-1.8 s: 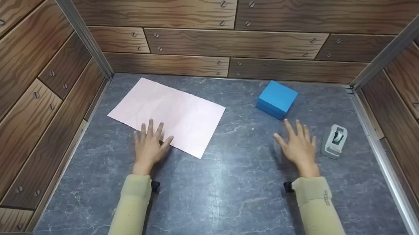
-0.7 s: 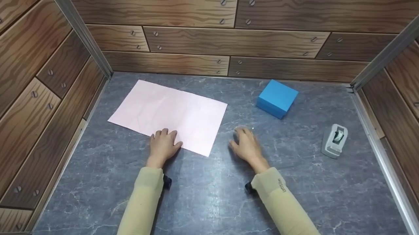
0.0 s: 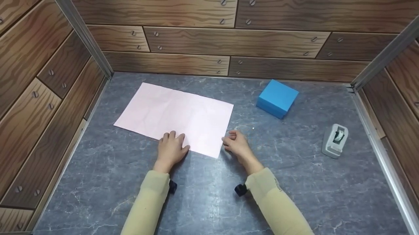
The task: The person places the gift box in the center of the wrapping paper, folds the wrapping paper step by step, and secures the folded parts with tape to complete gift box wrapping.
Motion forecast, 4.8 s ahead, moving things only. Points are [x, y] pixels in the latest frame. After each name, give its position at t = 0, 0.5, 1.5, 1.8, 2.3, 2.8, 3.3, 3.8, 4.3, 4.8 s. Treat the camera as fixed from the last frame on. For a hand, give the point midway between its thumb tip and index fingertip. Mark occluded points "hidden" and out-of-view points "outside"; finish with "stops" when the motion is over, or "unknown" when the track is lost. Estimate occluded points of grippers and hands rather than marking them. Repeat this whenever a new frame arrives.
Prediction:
pink and purple wrapping paper: [175, 118] [176, 118] [193, 123] [197, 125] [199, 126] [199, 127] [199, 127] [200, 131] [208, 137] [222, 141]
left hand: [193, 143] [194, 144] [170, 134] [155, 133] [151, 139] [152, 140] [151, 135] [149, 136] [154, 142] [167, 147]
right hand: [231, 138] [229, 139] [246, 148] [252, 149] [256, 151] [256, 151] [256, 151] [259, 152] [270, 158] [286, 162]

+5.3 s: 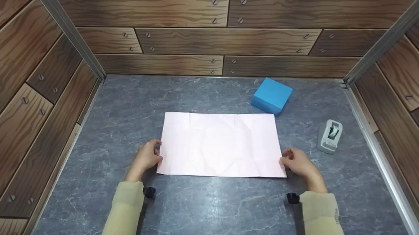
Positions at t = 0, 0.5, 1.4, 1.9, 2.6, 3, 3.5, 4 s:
left hand: [168, 153] [182, 148] [187, 155] [187, 156] [187, 155] [189, 145] [198, 134] [210, 128]
right hand: [285, 158] [267, 150] [268, 155] [268, 155] [269, 155] [275, 143] [279, 128] [289, 112]

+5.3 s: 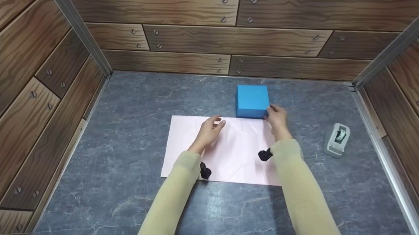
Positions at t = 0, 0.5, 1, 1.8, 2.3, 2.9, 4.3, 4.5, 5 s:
blue gift box: [252, 101] [245, 101] [241, 102] [230, 109] [228, 126] [227, 133] [230, 128] [230, 131] [230, 137]
left hand: [229, 121] [232, 112] [232, 112] [220, 114] [219, 132] [217, 137] [220, 131] [221, 134] [221, 141]
right hand: [275, 109] [265, 110] [263, 110] [252, 120] [250, 138] [249, 139] [249, 134] [249, 138] [249, 143]

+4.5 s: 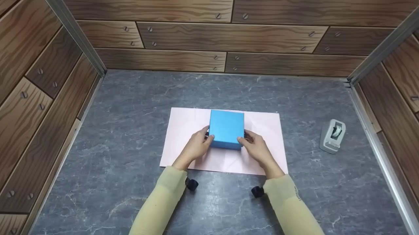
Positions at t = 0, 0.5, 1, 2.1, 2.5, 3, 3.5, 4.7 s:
left hand: [218, 132] [218, 139] [219, 141] [208, 149] [208, 146] [206, 141] [215, 135] [220, 137]
right hand: [246, 136] [246, 141] [247, 143] [255, 148] [255, 144] [256, 142] [250, 138] [280, 145]

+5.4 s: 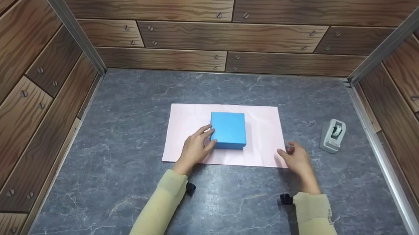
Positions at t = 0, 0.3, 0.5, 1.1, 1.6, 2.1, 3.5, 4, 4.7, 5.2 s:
left hand: [221, 137] [221, 137] [221, 137] [221, 137] [221, 137] [221, 137] [221, 135] [222, 131] [228, 131] [226, 132]
right hand: [287, 148] [286, 147] [283, 146] [290, 146] [286, 148] [283, 141] [242, 140] [233, 142] [231, 145] [243, 136]

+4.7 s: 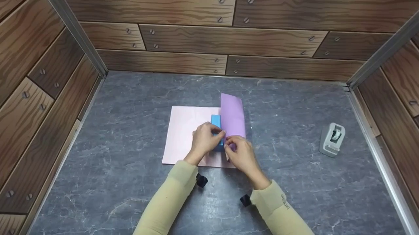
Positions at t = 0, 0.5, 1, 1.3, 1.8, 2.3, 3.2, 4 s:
left hand: [228, 134] [226, 135] [224, 135] [221, 129] stops
right hand: [231, 148] [243, 139] [247, 135] [246, 135] [244, 136] [243, 135] stops

